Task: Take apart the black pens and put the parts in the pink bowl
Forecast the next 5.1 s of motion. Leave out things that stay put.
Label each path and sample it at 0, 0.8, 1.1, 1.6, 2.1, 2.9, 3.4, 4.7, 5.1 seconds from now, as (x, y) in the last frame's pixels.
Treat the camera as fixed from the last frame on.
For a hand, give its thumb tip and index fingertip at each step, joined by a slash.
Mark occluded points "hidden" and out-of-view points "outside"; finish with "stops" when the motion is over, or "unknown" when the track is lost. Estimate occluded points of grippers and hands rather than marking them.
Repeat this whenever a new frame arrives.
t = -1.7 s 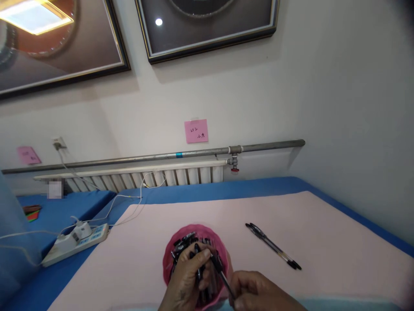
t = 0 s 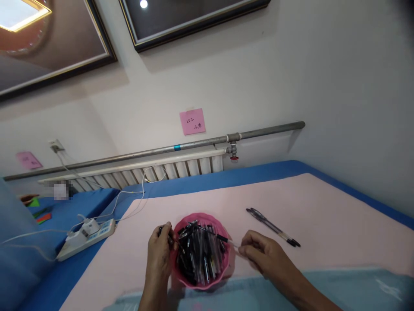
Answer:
black pen with clear barrel: (237, 247) (230, 256) (236, 248) (239, 243) (236, 241) (229, 260) (238, 250) (242, 247) (241, 247)
thin pen ink refill: (167, 234) (191, 227) (189, 230) hidden hidden hidden hidden hidden hidden
left hand: (172, 221)/(172, 231) (194, 225)/(198, 231) (193, 231)/(188, 245) (192, 236)/(190, 244) (204, 245)/(203, 253) (182, 222)/(180, 235) (218, 244)/(216, 252) (245, 257)/(239, 274) (226, 241)/(232, 252)
right hand: (241, 246)/(248, 253) (234, 257)/(238, 263) (239, 247)/(245, 254) (239, 241)/(245, 251) (235, 240)/(239, 248) (231, 260)/(234, 270) (236, 240)/(241, 250) (241, 238)/(244, 246) (239, 239)/(244, 246)

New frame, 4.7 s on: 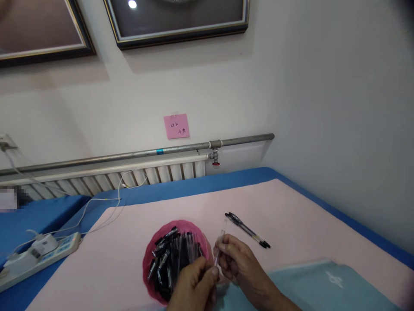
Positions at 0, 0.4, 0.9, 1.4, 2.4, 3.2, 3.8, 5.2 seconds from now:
black pen with clear barrel: (246, 231) (246, 231) (246, 231) (241, 229) (204, 276) (205, 272) stops
left hand: (221, 263)/(216, 281) (204, 248)/(209, 259) (177, 243)/(175, 256) (177, 248)/(174, 254) (179, 234)/(180, 244) (187, 240)/(192, 240) (184, 238)/(188, 238) (185, 238)/(187, 239)
right hand: (219, 244)/(221, 252) (217, 244)/(221, 252) (245, 229)/(242, 231) (254, 236)/(251, 239) (221, 289)/(214, 289) (218, 282)/(213, 287) (210, 282)/(212, 279) (208, 274)/(211, 279)

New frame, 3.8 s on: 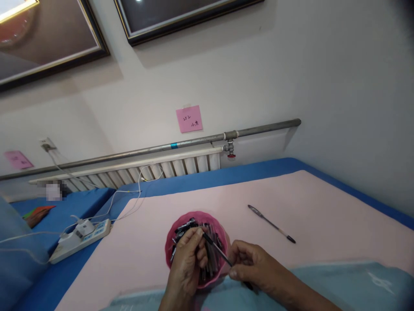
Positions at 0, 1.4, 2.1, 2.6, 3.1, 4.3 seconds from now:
black pen with clear barrel: (226, 259) (229, 260) (233, 253) (231, 252) (232, 252) (244, 243)
left hand: (203, 228)/(206, 229) (204, 229)/(205, 230) (162, 222)/(160, 226) (175, 218)/(176, 222) (177, 216)/(178, 211) (210, 236)/(209, 238)
right hand: (231, 272)/(233, 269) (228, 264)/(232, 269) (239, 251)/(241, 258) (236, 246)/(242, 255) (233, 244)/(238, 255) (236, 234)/(242, 244)

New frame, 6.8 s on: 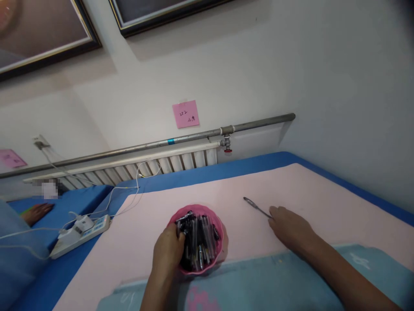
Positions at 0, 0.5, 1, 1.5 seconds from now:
black pen with clear barrel: (265, 213) (245, 216) (219, 253) (226, 240)
left hand: (179, 230)/(179, 232) (182, 225)/(181, 227) (186, 214)/(187, 227) (195, 219)/(197, 219)
right hand: (272, 218)/(271, 222) (254, 220)/(254, 227) (235, 266)/(231, 262) (232, 245)/(230, 249)

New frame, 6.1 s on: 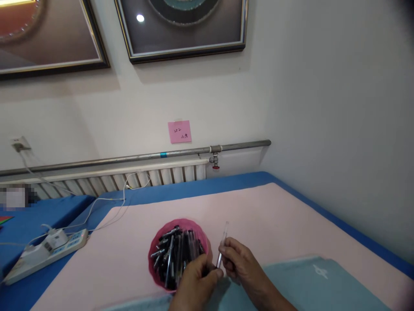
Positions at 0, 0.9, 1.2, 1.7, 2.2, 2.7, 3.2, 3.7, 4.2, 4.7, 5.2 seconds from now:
black pen with clear barrel: (221, 250) (224, 248) (231, 236) (204, 250) (193, 254) hidden hidden hidden hidden hidden hidden
left hand: (224, 268)/(215, 275) (219, 262)/(216, 275) (207, 257)/(213, 272) (184, 239)/(184, 240) (174, 232)/(180, 231) (158, 236)/(157, 240) (165, 246)/(169, 242) (168, 256)/(170, 256) (172, 243)/(172, 252) (187, 245)/(190, 243) (197, 250)/(202, 249)
right hand: (219, 245)/(226, 255) (222, 247)/(224, 255) (229, 236)/(230, 243) (200, 246)/(201, 245) (189, 296)/(187, 299) (205, 263)/(200, 260) (202, 252)/(199, 253) (206, 252)/(203, 258) (206, 252)/(203, 258) (210, 247)/(206, 252) (207, 252)/(198, 248)

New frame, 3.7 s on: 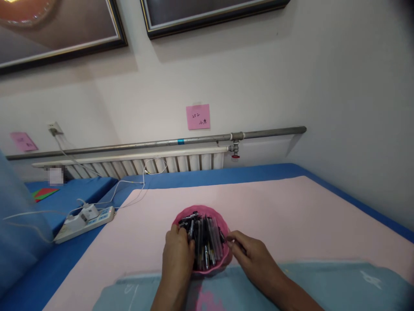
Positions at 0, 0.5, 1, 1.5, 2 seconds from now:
left hand: (190, 239)/(191, 239) (193, 228)/(194, 236) (208, 231)/(211, 230) (219, 237)/(223, 236) (175, 220)/(171, 213)
right hand: (229, 241)/(226, 246) (230, 240)/(226, 246) (234, 237)/(229, 241) (230, 240)/(220, 235) (230, 239)/(223, 225)

